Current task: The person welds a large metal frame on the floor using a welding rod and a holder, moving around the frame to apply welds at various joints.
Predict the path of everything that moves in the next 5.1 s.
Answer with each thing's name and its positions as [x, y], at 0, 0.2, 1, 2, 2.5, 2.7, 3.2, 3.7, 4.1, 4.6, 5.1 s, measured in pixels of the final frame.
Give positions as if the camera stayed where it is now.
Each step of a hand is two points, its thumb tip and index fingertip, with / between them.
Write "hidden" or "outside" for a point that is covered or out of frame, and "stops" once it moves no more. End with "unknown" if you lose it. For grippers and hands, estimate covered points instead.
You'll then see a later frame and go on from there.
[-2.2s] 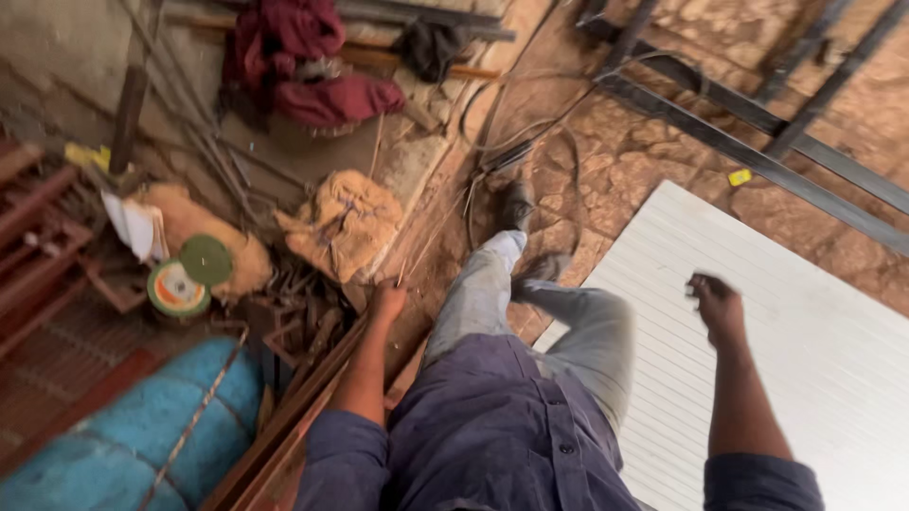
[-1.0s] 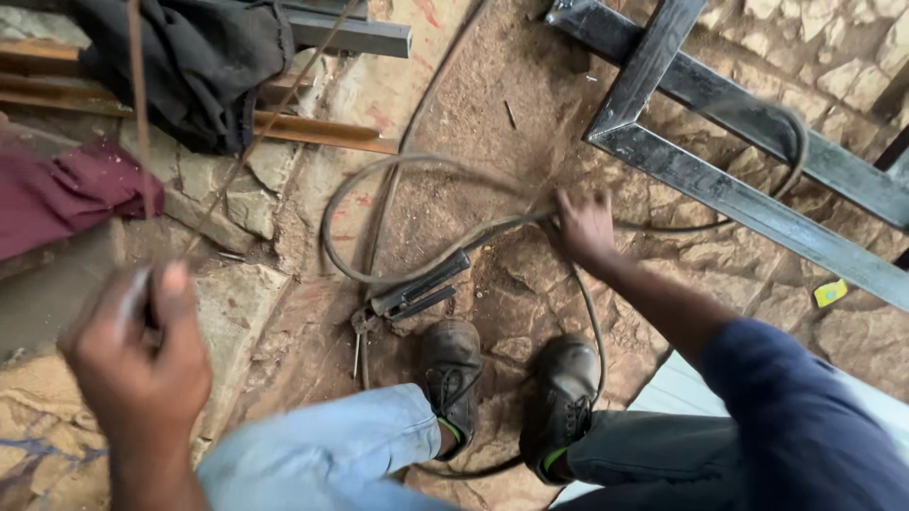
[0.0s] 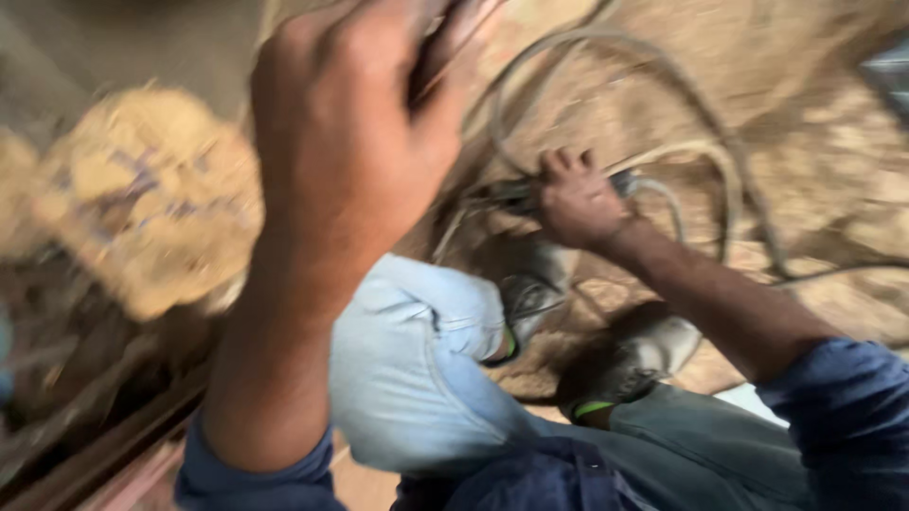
black electrode holder with welding rod: [547, 194] [577, 192] outside outside outside outside outside outside outside outside outside
thin copper-coloured wire rods: outside outside outside outside outside [901, 124] outside [887, 99] [895, 119] stops
long dark welding cable: [696, 146] [757, 153] [796, 378] [798, 353] [812, 348] [827, 348] [838, 342] [840, 336] [844, 331] [850, 330] [855, 326]
left hand: [465, 40]/[440, 37] [535, 3]/outside outside [651, 58]/[599, 59] [676, 75]/[639, 75] [670, 85]/[635, 83] [660, 88]/[627, 88] [679, 109]/[639, 40] [677, 104]/[632, 16] [680, 116]/[643, 13] [669, 123]/[654, 5]
right hand: [542, 214]/[541, 190] [557, 216]/[564, 180] outside [873, 349]/outside [888, 355]/outside outside outside outside outside outside outside

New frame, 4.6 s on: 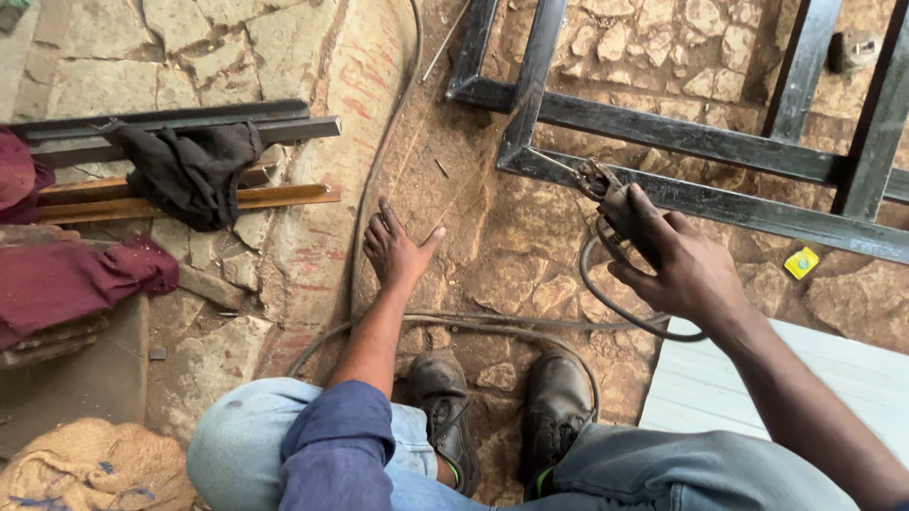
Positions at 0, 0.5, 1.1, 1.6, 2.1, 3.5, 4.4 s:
black electrode holder with welding rod: [626, 217] [624, 219] [626, 265] [614, 255] [758, 208] [693, 193] [703, 220]
long dark welding cable: [592, 291] [593, 287] [582, 302] [572, 293] [664, 291] [637, 285] [619, 287]
left hand: [441, 235]/[378, 201] [442, 242]/[377, 195] [538, 200]/[543, 170] [559, 178]/[565, 178] [720, 131]/[736, 111] [628, 106]/[639, 78] [496, 48]/[480, 30]
right hand: [613, 268]/[641, 183] [614, 272]/[638, 188] [640, 278]/[620, 238] [606, 283]/[618, 250] [723, 246]/[747, 209] [663, 220]/[675, 181] [669, 243]/[719, 177]

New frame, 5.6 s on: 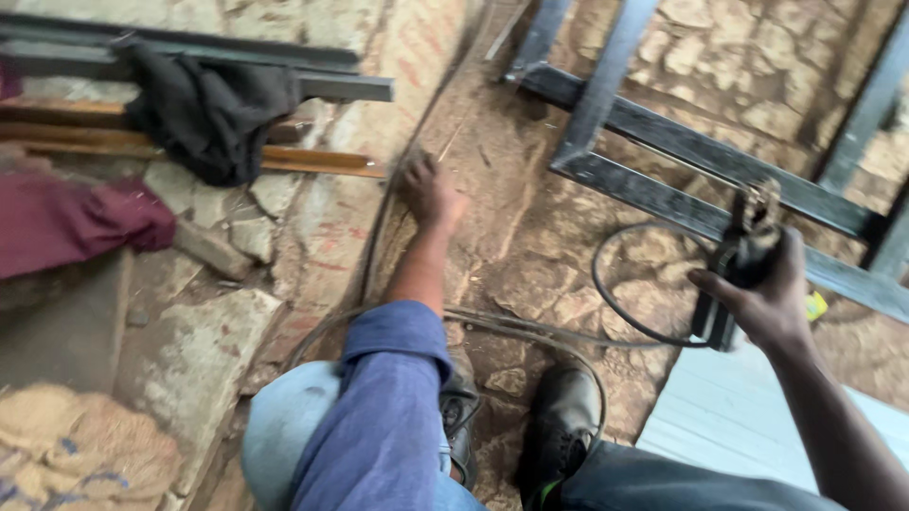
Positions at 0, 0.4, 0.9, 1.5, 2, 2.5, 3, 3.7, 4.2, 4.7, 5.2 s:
black electrode holder with welding rod: [739, 263] [736, 269] [691, 255] [706, 255] [692, 252] [695, 259] [685, 252] [653, 233] stops
thin copper-coloured wire rods: [447, 145] [447, 145] [460, 134] [457, 137] [500, 160] [520, 176] [512, 183] stops
long dark welding cable: [605, 298] [614, 301] [620, 305] [618, 302] [614, 292] [615, 289] [607, 286] [610, 280] stops
left hand: [458, 187]/[424, 151] [426, 175]/[416, 161] [422, 178]/[417, 176] [424, 181]/[419, 179] [459, 173]/[441, 178] [487, 191]/[466, 199] [478, 200]/[460, 208] [475, 196]/[459, 198] stops
right hand: [694, 275]/[752, 233] [687, 288]/[746, 240] [658, 290]/[701, 233] [669, 279]/[722, 223] [655, 282]/[709, 229] [656, 287]/[711, 234] [642, 276]/[701, 226] [623, 259]/[677, 208] [627, 257]/[683, 201] [624, 259]/[673, 213] [623, 261]/[671, 214]

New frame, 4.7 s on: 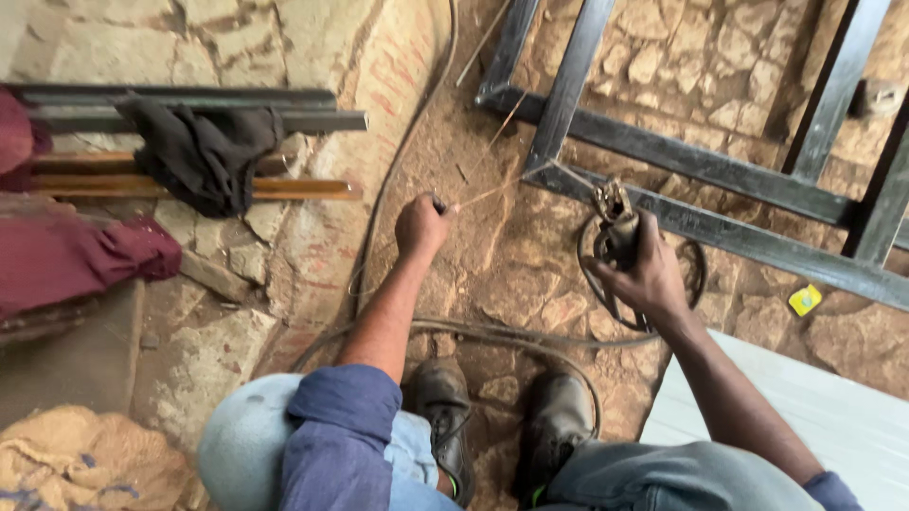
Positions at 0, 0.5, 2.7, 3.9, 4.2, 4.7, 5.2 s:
black electrode holder with welding rod: [616, 231] [617, 230] [613, 194] [633, 241] [620, 235] [614, 234] [616, 228]
long dark welding cable: [589, 284] [593, 280] [367, 216] [589, 285] [588, 272] [591, 270] [622, 315]
right hand: [590, 259]/[634, 212] [589, 261]/[633, 213] [572, 199]/[611, 159] [600, 263]/[644, 219] [592, 259]/[637, 216] [584, 262]/[631, 220] [586, 253]/[628, 221]

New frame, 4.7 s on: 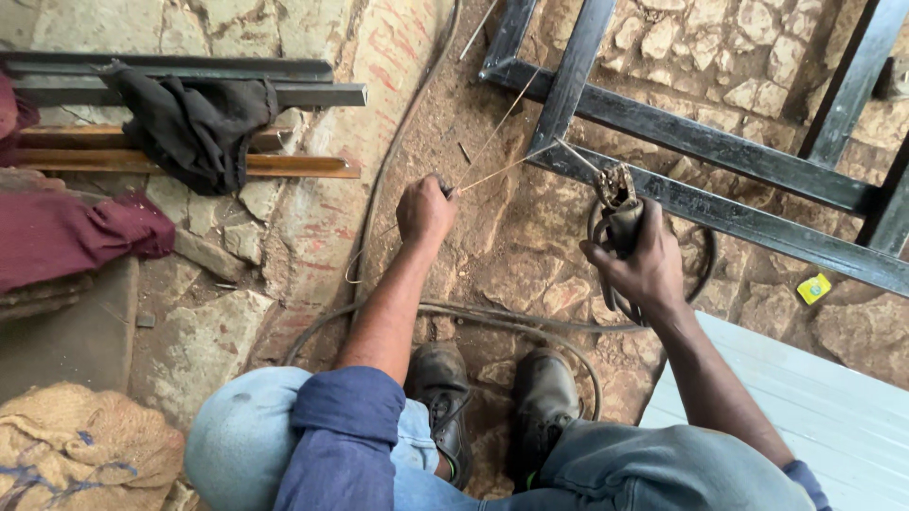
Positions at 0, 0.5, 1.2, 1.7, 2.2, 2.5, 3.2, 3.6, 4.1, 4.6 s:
black electrode holder with welding rod: [619, 219] [621, 213] [644, 177] [645, 247] [631, 254] [635, 256] [644, 250] [655, 256] [658, 264] [643, 229]
thin copper-coloured wire rods: [486, 177] [488, 169] [477, 130] [480, 125] [508, 51] [518, 50] [445, 92] [485, 125] [485, 155] [490, 170]
long dark welding cable: [594, 255] [624, 301] [593, 269] [574, 248] [561, 282] [564, 287] [560, 286] [566, 295] [572, 301] [592, 273]
left hand: [457, 193]/[440, 193] [456, 190]/[443, 189] [438, 163]/[423, 166] [448, 162]/[428, 173] [466, 98]/[445, 107] [483, 89]/[458, 100] [394, 137]/[376, 143] [439, 158]/[419, 163] [453, 185]/[433, 193] [459, 193]/[444, 197]
right hand: [587, 247]/[637, 204] [589, 238]/[634, 205] [613, 193]/[652, 164] [668, 211]/[638, 217] [659, 213]/[636, 215] [666, 216]/[637, 214] [685, 208]/[642, 208] [699, 217]/[652, 209] [705, 230]/[661, 222] [605, 253]/[656, 208]

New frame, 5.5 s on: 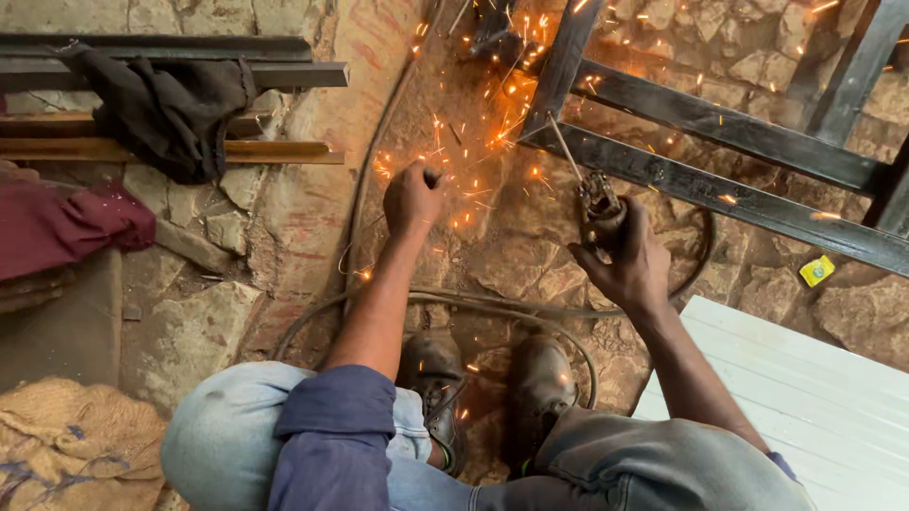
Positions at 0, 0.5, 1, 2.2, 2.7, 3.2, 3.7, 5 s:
black electrode holder with welding rod: [604, 219] [616, 226] [616, 224] [617, 228] [622, 225] [624, 227] [614, 226] [611, 220]
long dark welding cable: [668, 298] [679, 289] [681, 288] [697, 280] [683, 320] [694, 292] [689, 291] [693, 283]
left hand: [446, 179]/[433, 178] [449, 177]/[432, 180] [445, 181]/[432, 182] [443, 173]/[428, 178] [438, 176]/[416, 186] [448, 172]/[425, 175] [448, 177]/[432, 181] [456, 171]/[435, 181]
right hand: [574, 248]/[626, 196] [582, 255]/[636, 205] [582, 251]/[635, 202] [586, 257]/[631, 214] [598, 258]/[650, 213] [593, 255]/[640, 209] [584, 252]/[633, 206] [582, 252]/[621, 218]

